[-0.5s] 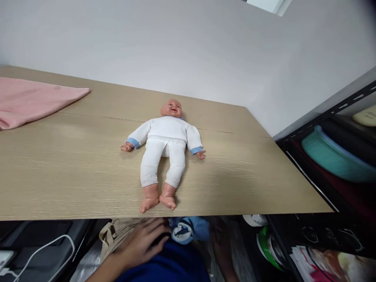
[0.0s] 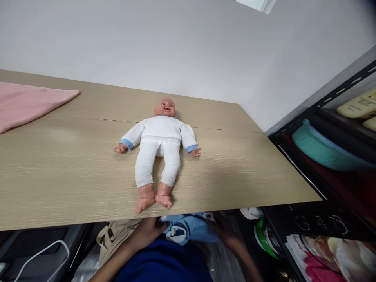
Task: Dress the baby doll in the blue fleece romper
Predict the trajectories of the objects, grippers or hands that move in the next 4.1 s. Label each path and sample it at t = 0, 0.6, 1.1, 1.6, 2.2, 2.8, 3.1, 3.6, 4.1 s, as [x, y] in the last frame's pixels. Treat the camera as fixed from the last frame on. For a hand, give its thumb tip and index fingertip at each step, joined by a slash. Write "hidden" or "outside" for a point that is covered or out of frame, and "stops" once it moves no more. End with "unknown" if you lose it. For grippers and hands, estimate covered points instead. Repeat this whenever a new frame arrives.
blue fleece romper: [189, 230] [167, 241] [156, 198] [155, 192] [150, 202] [151, 217] [142, 220] [142, 208] [145, 207]
left hand: [167, 222]/[169, 205] [157, 262]/[164, 187] [156, 179]/[158, 163] [154, 163]/[155, 159] [144, 188]/[149, 179] [138, 192]/[156, 185] [104, 264]/[146, 223] [131, 219]/[139, 210] [140, 200]/[144, 197]
right hand: [207, 219]/[204, 212] [197, 219]/[191, 214] [178, 172]/[184, 159] [177, 191]/[174, 169] [163, 184]/[160, 179] [160, 209]/[148, 196] [170, 247]/[148, 222] [144, 207]/[140, 184] [153, 199]/[150, 190]

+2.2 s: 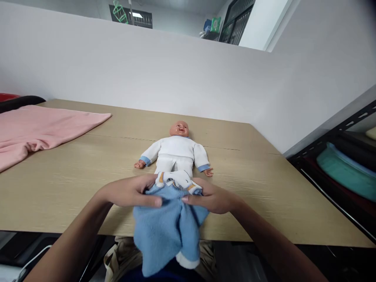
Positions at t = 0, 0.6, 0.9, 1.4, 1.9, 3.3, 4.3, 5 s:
blue fleece romper: [169, 219] [170, 234] [165, 234] [162, 224] [161, 225] [167, 218] [171, 202] [173, 192]
left hand: [163, 205]/[165, 197] [156, 208]/[171, 203] [130, 274]/[162, 242] [150, 235]/[155, 228] [155, 218]/[157, 215] [157, 214]/[159, 206] [151, 202]/[156, 194] [146, 180]/[150, 182]
right hand: [179, 203]/[175, 197] [176, 228]/[163, 214] [187, 271]/[163, 242] [161, 225]/[158, 201] [167, 219]/[164, 208] [175, 216]/[167, 200] [177, 203]/[177, 201] [186, 194]/[189, 188]

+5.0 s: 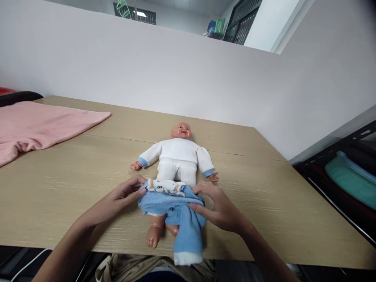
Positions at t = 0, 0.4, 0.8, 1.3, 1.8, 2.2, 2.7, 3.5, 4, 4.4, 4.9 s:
blue fleece romper: [175, 206] [186, 213] [184, 211] [185, 213] [182, 212] [177, 217] [181, 214] [187, 206] [187, 207] [189, 215] [187, 226]
left hand: [145, 189]/[149, 191] [183, 213]/[186, 188] [188, 208]/[188, 203] [181, 211]/[191, 210] [167, 217]/[197, 202] [167, 219]/[191, 211] [181, 205]/[191, 209] [197, 201]/[188, 199] [193, 214]/[191, 210] [184, 217]/[197, 210] [179, 228]/[193, 205]
right hand: [189, 207]/[192, 200] [198, 230]/[187, 198] [202, 227]/[198, 215] [207, 237]/[199, 230] [211, 197]/[195, 198] [198, 243]/[188, 217] [196, 249]/[184, 229] [202, 206]/[200, 198] [208, 205]/[193, 197] [204, 219]/[200, 207] [199, 237]/[196, 217]

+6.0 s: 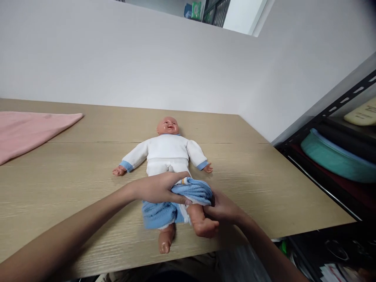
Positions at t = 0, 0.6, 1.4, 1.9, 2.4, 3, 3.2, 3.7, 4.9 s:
blue fleece romper: [177, 199] [179, 195] [171, 191] [168, 168] [169, 172] [166, 163] [167, 165] [169, 165] [172, 161]
left hand: [191, 207]/[189, 192] [186, 193]/[177, 176] [154, 181]/[154, 176] [160, 150]/[160, 150] [147, 156]/[150, 160] [155, 143]/[155, 147] [155, 144]/[156, 149] [150, 146]/[151, 148] [149, 149]/[151, 152]
right hand: [197, 209]/[189, 191] [196, 175]/[195, 182] [183, 172]/[189, 175] [181, 147]/[186, 153] [192, 156]/[188, 159] [177, 148]/[182, 152] [182, 141]/[183, 148] [190, 149]/[189, 154] [140, 150]/[130, 147]

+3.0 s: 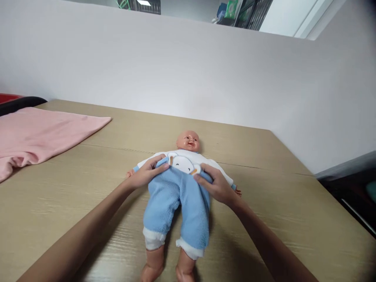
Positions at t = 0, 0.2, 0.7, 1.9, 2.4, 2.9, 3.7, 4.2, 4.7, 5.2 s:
blue fleece romper: [179, 193] [180, 192] [183, 191] [186, 190] [185, 193] [180, 194] [182, 191] [188, 196] [187, 191] [186, 192]
left hand: [171, 165]/[170, 167] [170, 164]/[171, 167] [165, 165]/[166, 165] [163, 170]/[165, 170] [155, 177]/[157, 175] [153, 160]/[154, 162] [164, 152]/[162, 151] [169, 147]/[171, 151] [170, 152]/[172, 152] [160, 165]/[163, 154]
right hand: [193, 175]/[199, 178] [200, 163]/[200, 170] [207, 173]/[206, 176] [155, 163]/[146, 160] [179, 157]/[162, 150] [165, 164]/[164, 159] [169, 150]/[170, 155] [179, 153]/[183, 156] [184, 158]/[188, 158] [207, 162]/[211, 165]

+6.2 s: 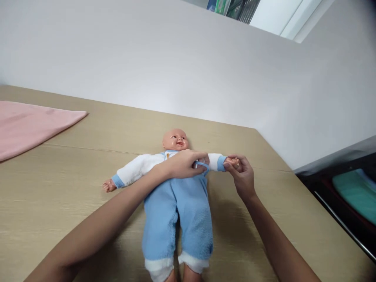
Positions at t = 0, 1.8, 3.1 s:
left hand: [204, 169]/[208, 167] [188, 156]/[195, 154] [151, 179]/[150, 181]
right hand: [222, 163]/[229, 159] [196, 175]/[196, 160] [202, 176]/[199, 179]

